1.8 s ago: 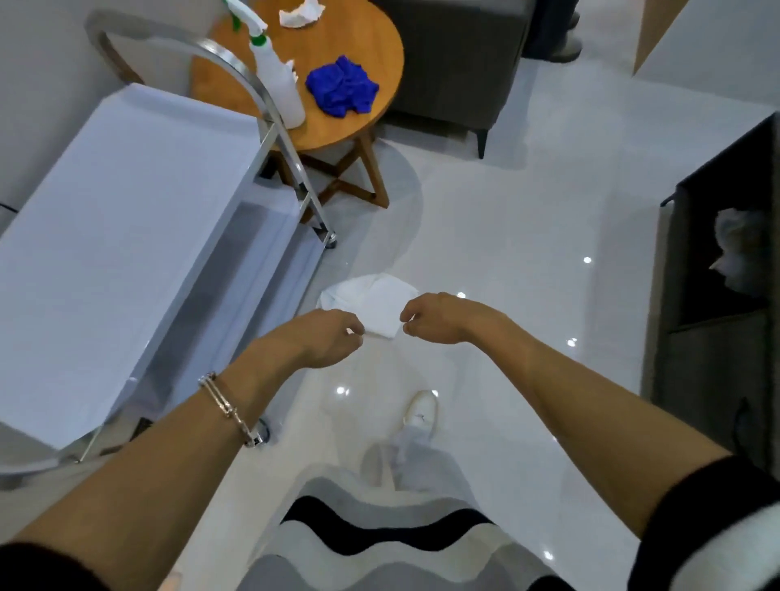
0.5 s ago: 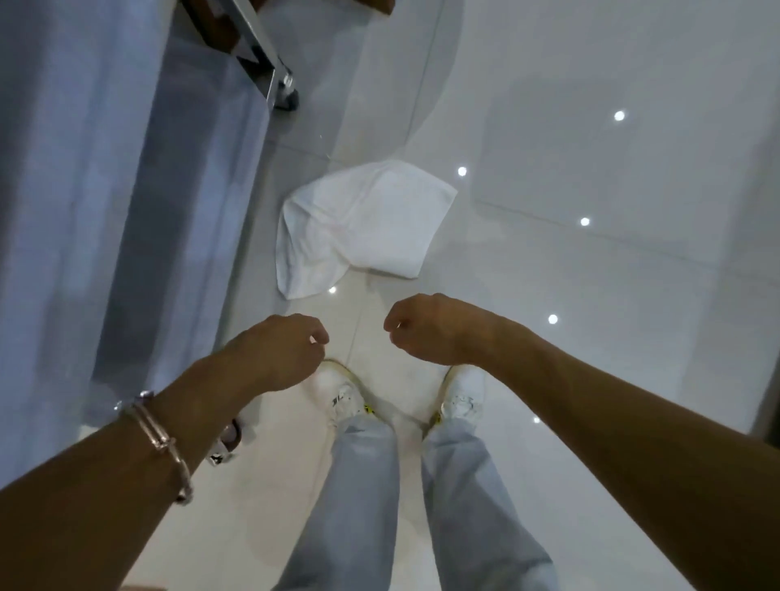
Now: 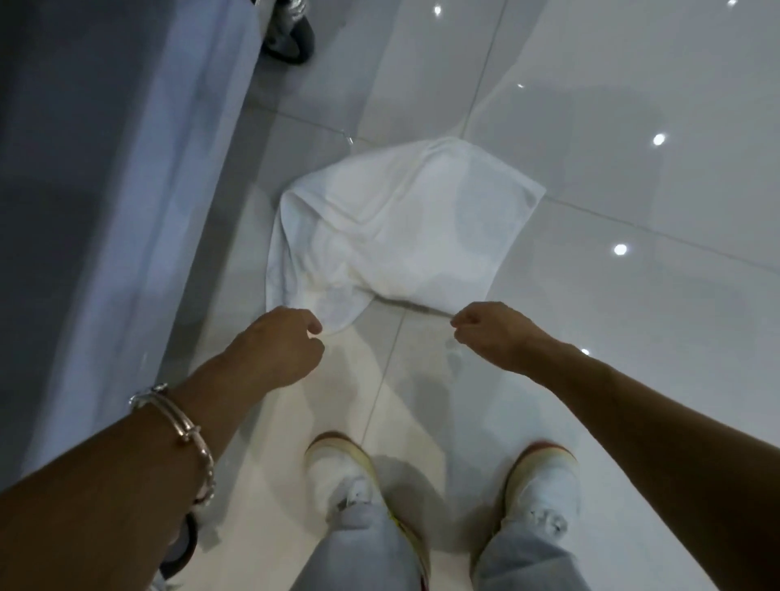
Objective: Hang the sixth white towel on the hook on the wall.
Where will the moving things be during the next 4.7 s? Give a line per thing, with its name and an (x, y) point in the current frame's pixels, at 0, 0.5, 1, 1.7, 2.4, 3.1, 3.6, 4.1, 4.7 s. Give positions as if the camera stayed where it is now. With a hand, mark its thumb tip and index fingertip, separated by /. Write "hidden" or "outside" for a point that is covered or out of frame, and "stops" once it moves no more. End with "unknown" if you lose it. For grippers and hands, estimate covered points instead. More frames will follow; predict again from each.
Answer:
white towel: (396, 228) (402, 230) (507, 195) hidden hidden hidden hidden hidden hidden
left hand: (316, 337)/(317, 319) (333, 335)/(301, 316) (433, 195)/(412, 266) unknown
right hand: (465, 330)/(456, 331) (445, 313)/(453, 274) (473, 327)/(480, 266) unknown

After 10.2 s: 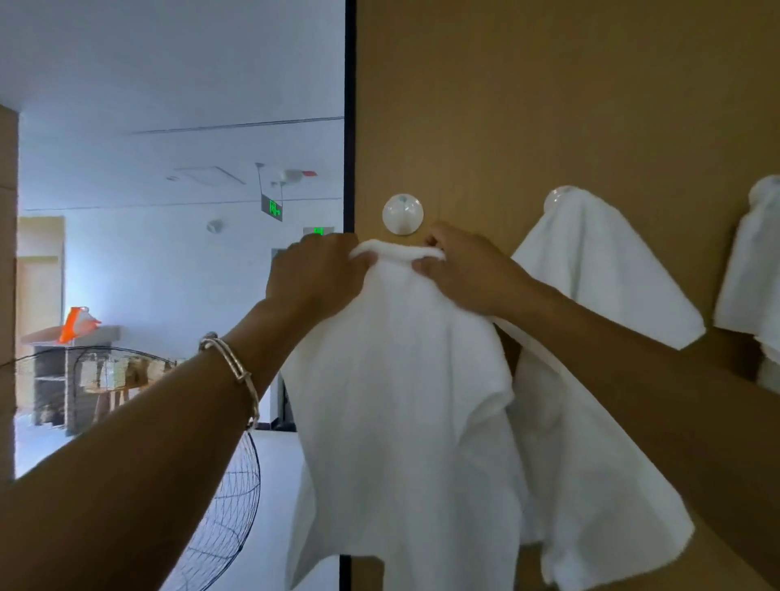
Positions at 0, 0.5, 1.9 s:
white towel: (402, 414) (394, 346) (406, 417)
left hand: (372, 240)/(355, 247) (382, 174)/(370, 176) (410, 309)/(380, 274)
right hand: (410, 256)/(419, 257) (414, 185)/(415, 180) (407, 321)/(406, 317)

